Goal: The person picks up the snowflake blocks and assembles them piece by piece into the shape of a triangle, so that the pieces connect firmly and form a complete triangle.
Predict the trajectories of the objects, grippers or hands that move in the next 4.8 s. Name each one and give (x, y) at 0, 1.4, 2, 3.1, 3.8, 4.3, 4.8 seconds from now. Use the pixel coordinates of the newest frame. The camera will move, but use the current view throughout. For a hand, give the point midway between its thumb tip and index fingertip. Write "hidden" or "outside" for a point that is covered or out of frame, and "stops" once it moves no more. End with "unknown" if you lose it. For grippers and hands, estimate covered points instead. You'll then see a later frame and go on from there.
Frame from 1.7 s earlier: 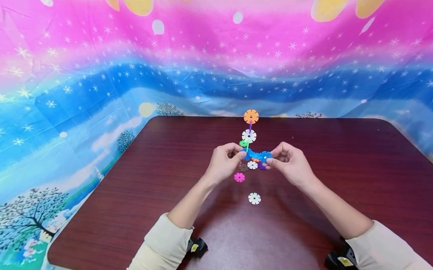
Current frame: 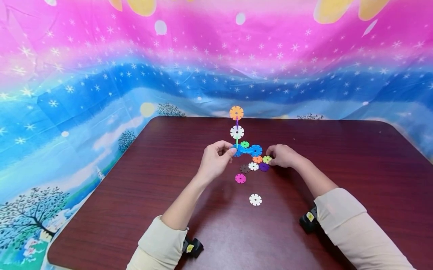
multicolored snowflake block assembly: (237, 143) (242, 146) (244, 148) (242, 149) (233, 145) (226, 144) (228, 144)
blue snowflake block: (256, 150) (259, 154) (261, 156) (261, 157) (251, 152) (244, 150) (244, 150)
yellow snowflake block: (267, 160) (273, 158) (271, 158) (270, 159) (261, 153) (254, 150) (255, 151)
left hand: (238, 150) (241, 153) (243, 154) (242, 155) (233, 152) (228, 151) (228, 150)
right hand: (271, 160) (277, 158) (275, 158) (273, 155) (267, 163) (265, 167) (268, 167)

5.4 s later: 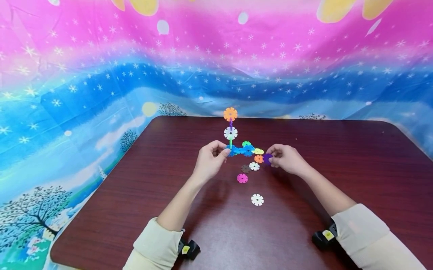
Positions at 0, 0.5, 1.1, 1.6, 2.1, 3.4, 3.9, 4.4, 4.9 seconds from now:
multicolored snowflake block assembly: (231, 144) (232, 144) (235, 146) (234, 146) (234, 148) (215, 139) (213, 139) (214, 139) (216, 141)
blue snowflake block: (248, 151) (250, 151) (252, 153) (251, 154) (250, 156) (232, 145) (230, 144) (232, 144) (234, 146)
yellow snowflake block: (258, 151) (260, 152) (262, 155) (261, 156) (260, 157) (241, 146) (239, 145) (241, 146) (243, 148)
purple snowflake block: (268, 159) (272, 154) (272, 155) (271, 157) (269, 159) (250, 146) (247, 144) (249, 145) (251, 148)
white snowflake block: (257, 200) (257, 200) (257, 200) (257, 200) (257, 200) (257, 200) (257, 200) (259, 200) (261, 174)
left hand: (232, 150) (233, 151) (235, 153) (235, 154) (234, 154) (216, 146) (214, 145) (216, 146) (217, 147)
right hand: (271, 158) (276, 154) (276, 155) (275, 158) (274, 160) (261, 191) (260, 200) (263, 198) (264, 173)

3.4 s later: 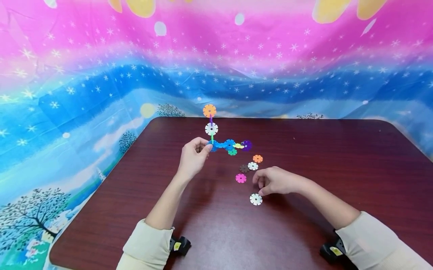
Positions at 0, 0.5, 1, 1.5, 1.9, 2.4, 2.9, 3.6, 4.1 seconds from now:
multicolored snowflake block assembly: (212, 140) (211, 139) (212, 140) (214, 141) (217, 142) (218, 143) (220, 143) stops
blue snowflake block: (229, 145) (228, 144) (230, 144) (232, 146) (234, 149) (235, 150) (236, 150) (241, 152) (239, 153)
yellow snowflake block: (239, 146) (236, 145) (238, 146) (241, 148) (243, 151) (245, 152) (246, 152) (250, 153) (249, 154)
purple snowflake block: (247, 146) (244, 144) (246, 145) (249, 148) (253, 151) (253, 152) (255, 153) stops
white snowflake block: (256, 200) (255, 199) (257, 199) (259, 173) (265, 158) (264, 155) (264, 155) (266, 154) (267, 157)
left hand: (213, 146) (212, 146) (214, 146) (215, 147) (218, 149) (219, 149) (220, 149) stops
right hand: (260, 190) (258, 200) (261, 197) (262, 173) (269, 157) (268, 153) stops

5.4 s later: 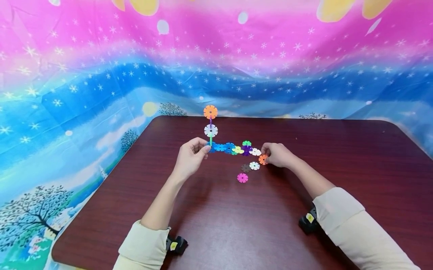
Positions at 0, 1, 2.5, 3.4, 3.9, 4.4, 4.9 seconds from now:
multicolored snowflake block assembly: (211, 141) (212, 142) (215, 144) (217, 144) stops
orange snowflake block: (263, 159) (270, 154) (268, 159) (272, 154) stops
right hand: (267, 158) (273, 152) (270, 156) (273, 151) stops

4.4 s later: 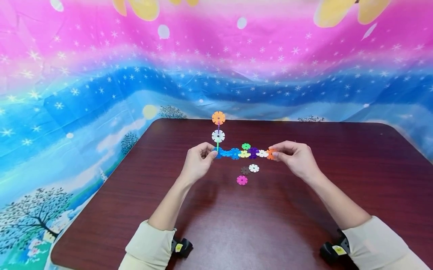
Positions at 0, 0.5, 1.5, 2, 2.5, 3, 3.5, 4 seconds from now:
multicolored snowflake block assembly: (218, 147) (219, 146) (216, 146) (212, 136) (207, 142) (205, 155) (204, 159) (228, 154)
blue snowflake block: (235, 154) (235, 154) (231, 155) (230, 141) hidden hidden hidden (230, 154)
yellow snowflake block: (244, 154) (244, 155) (240, 158) (239, 144) (239, 150) (239, 152) stops
purple snowflake block: (254, 153) (254, 154) (249, 158) (249, 144) (247, 148) (248, 155) (247, 161) (250, 154)
white snowflake block: (262, 153) (263, 153) (258, 159) (258, 146) (256, 150) (254, 156) (254, 162) (259, 155)
orange snowflake block: (271, 154) (272, 153) (267, 159) (267, 148) (265, 151) (262, 156) (260, 161) (268, 156)
left hand: (219, 153) (219, 152) (216, 151) (214, 141) (245, 143) (252, 161) (255, 167) (231, 125)
right hand: (274, 153) (273, 152) (269, 155) (269, 146) (268, 149) (266, 154) (264, 160) (270, 155)

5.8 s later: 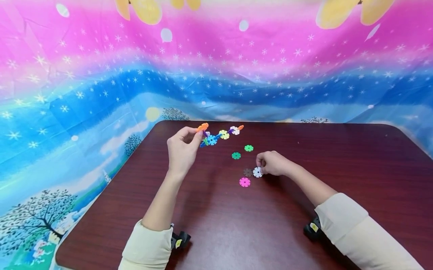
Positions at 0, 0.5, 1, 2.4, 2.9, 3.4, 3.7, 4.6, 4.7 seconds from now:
multicolored snowflake block assembly: (208, 140) (219, 151) (239, 163) (242, 171) (240, 168) (221, 162) (215, 161) stops
blue snowflake block: (212, 140) (222, 153) (240, 165) (241, 173) (240, 170) (225, 165) (219, 164) stops
yellow snowflake block: (224, 134) (233, 150) (252, 163) (252, 172) (250, 167) (234, 162) (227, 160) stops
purple snowflake block: (231, 131) (241, 148) (260, 162) (260, 172) (258, 166) (239, 159) (232, 157) stops
white snowflake block: (235, 130) (245, 148) (263, 162) (264, 174) (261, 168) (243, 161) (235, 157) stops
orange snowflake block: (240, 127) (251, 146) (268, 162) (270, 174) (267, 166) (246, 158) (238, 155) stops
white snowflake block: (258, 172) (260, 156) (263, 146) (256, 154) (253, 151) (227, 137) (219, 134) stops
left hand: (204, 132) (220, 140) (241, 152) (247, 161) (244, 158) (223, 146) (215, 142) stops
right hand: (263, 170) (266, 155) (269, 146) (261, 153) (259, 149) (250, 170) (247, 182) (249, 185) (250, 185)

